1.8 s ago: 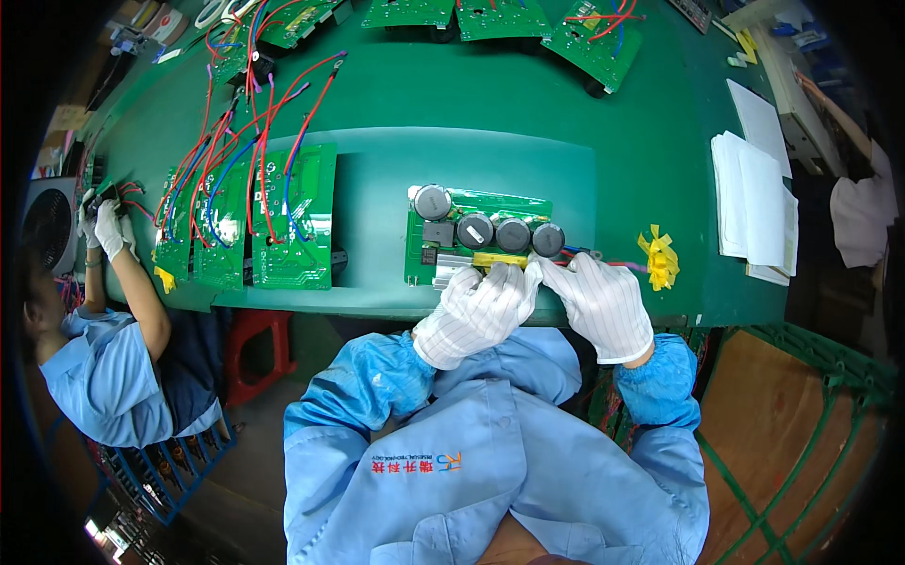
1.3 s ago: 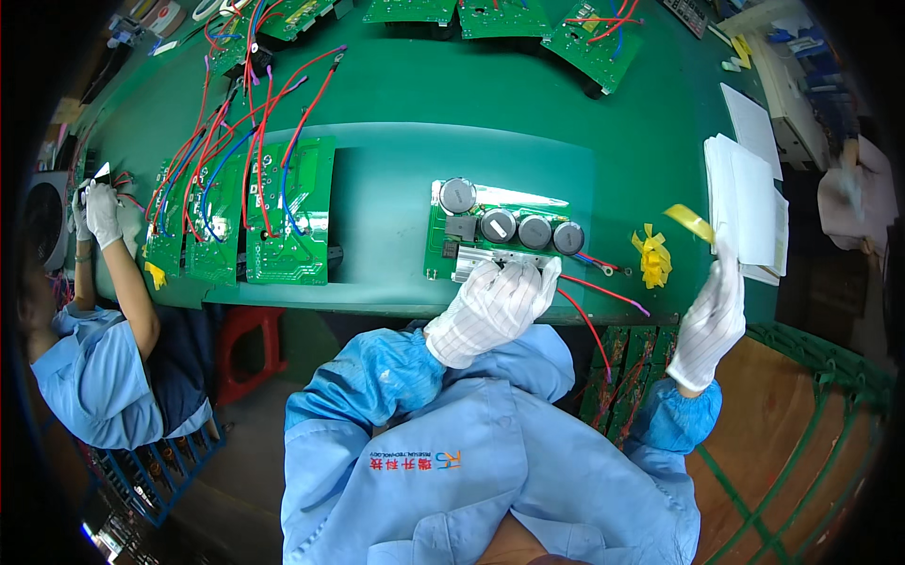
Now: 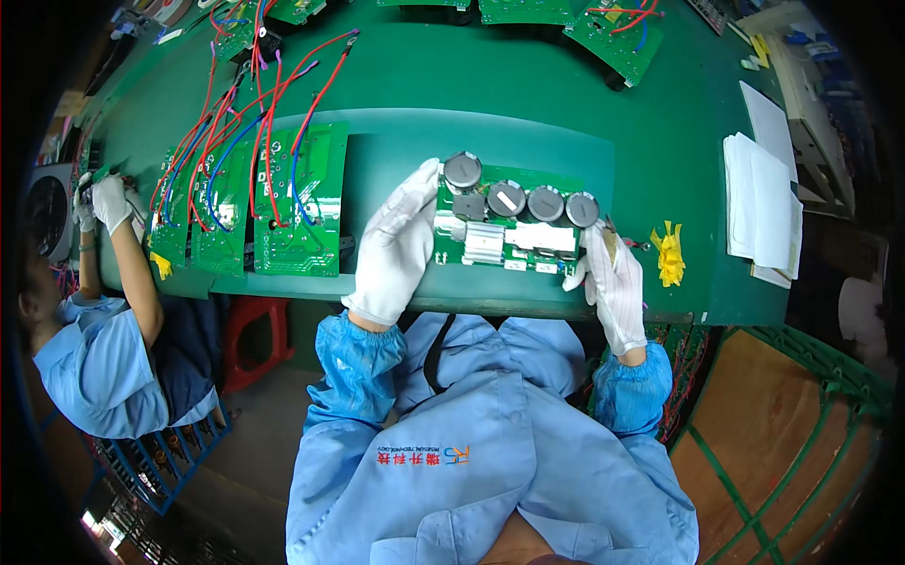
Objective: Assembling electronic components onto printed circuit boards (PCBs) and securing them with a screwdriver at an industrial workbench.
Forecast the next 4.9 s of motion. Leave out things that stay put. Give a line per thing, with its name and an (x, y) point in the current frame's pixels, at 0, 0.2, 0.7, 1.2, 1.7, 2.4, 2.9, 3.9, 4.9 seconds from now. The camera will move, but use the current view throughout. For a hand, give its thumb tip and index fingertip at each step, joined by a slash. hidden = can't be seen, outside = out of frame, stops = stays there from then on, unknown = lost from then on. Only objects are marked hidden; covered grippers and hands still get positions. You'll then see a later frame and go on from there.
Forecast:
green circuit board with four large capacitors: (509, 220) (491, 208) (488, 208) (487, 207) (487, 204) (491, 204) (489, 204) (490, 212) (491, 212)
tape-wrapped blade tool: (609, 243) (582, 248) (578, 250) (575, 247) (575, 241) (553, 261) (544, 258) (550, 269) (580, 284)
left hand: (413, 195)/(433, 163) (385, 181)/(404, 149) (385, 184)/(398, 154) (384, 186)/(398, 154) (382, 186)/(399, 155) (384, 184)/(403, 152) (385, 186)/(402, 154) stops
right hand: (587, 245)/(582, 225) (547, 243)/(555, 211) (527, 255)/(557, 215) (521, 253)/(561, 204) (519, 246)/(562, 200) (567, 276)/(568, 240) (560, 269)/(566, 248) (573, 282)/(570, 255) (556, 287)/(578, 254)

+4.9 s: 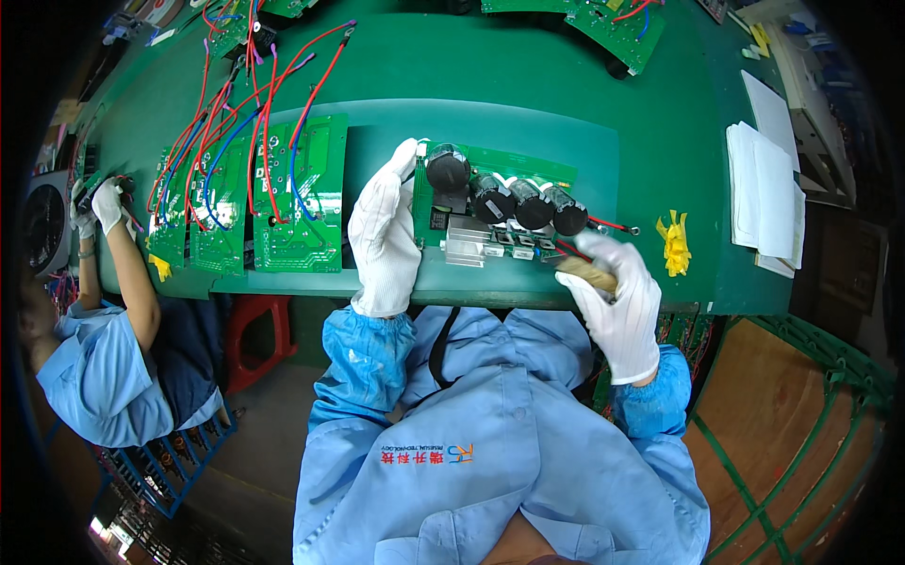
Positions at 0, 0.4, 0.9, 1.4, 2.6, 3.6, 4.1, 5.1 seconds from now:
green circuit board with four large capacitors: (495, 202) (509, 207) (545, 236) (506, 174) (490, 158) (487, 157) (497, 158) (507, 170)
tape-wrapped blade tool: (587, 274) (608, 190) (618, 213) (624, 201) (576, 235) (560, 242) (546, 243) (605, 183)
left hand: (385, 185)/(399, 149) (409, 201)/(414, 150) (490, 237)/(540, 200) (407, 133)/(403, 96) (409, 132)/(418, 109) (409, 143)/(415, 113) (400, 143)/(421, 114) (398, 145)/(428, 124)
right hand: (563, 278)/(584, 244) (590, 212)/(574, 183) (575, 227)/(588, 186) (600, 199)/(585, 162) (571, 247)/(587, 222) (565, 248)/(563, 226) (549, 249)/(549, 219) (594, 194)/(586, 195)

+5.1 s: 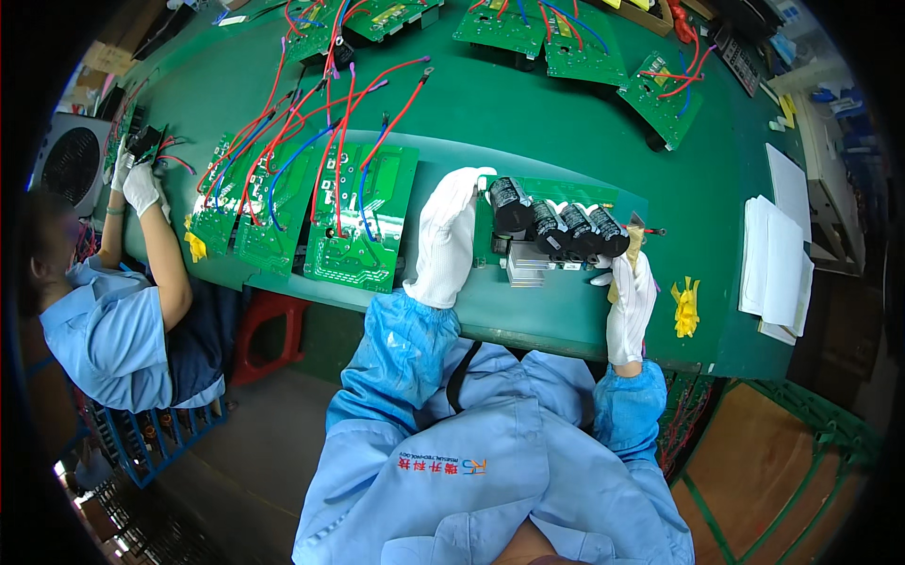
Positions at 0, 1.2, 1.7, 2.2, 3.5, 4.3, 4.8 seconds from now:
green circuit board with four large capacitors: (549, 226) (544, 228) (548, 270) (552, 271) (550, 270) (545, 265) (541, 255)
tape-wrapped blade tool: (631, 247) (629, 265) (638, 296) (593, 252) (625, 247) (622, 268) (616, 247)
left hand: (459, 187)/(486, 173) (457, 194)/(475, 172) (504, 198)/(519, 187) (516, 204)/(527, 188) (511, 211)/(530, 196) (486, 198)/(502, 192) (467, 187)/(490, 181)
right hand: (621, 256)/(613, 256) (617, 269)/(610, 258) (630, 302)/(617, 293) (595, 256)/(595, 246) (620, 254)/(619, 229) (630, 281)/(617, 265) (625, 262)/(611, 244)

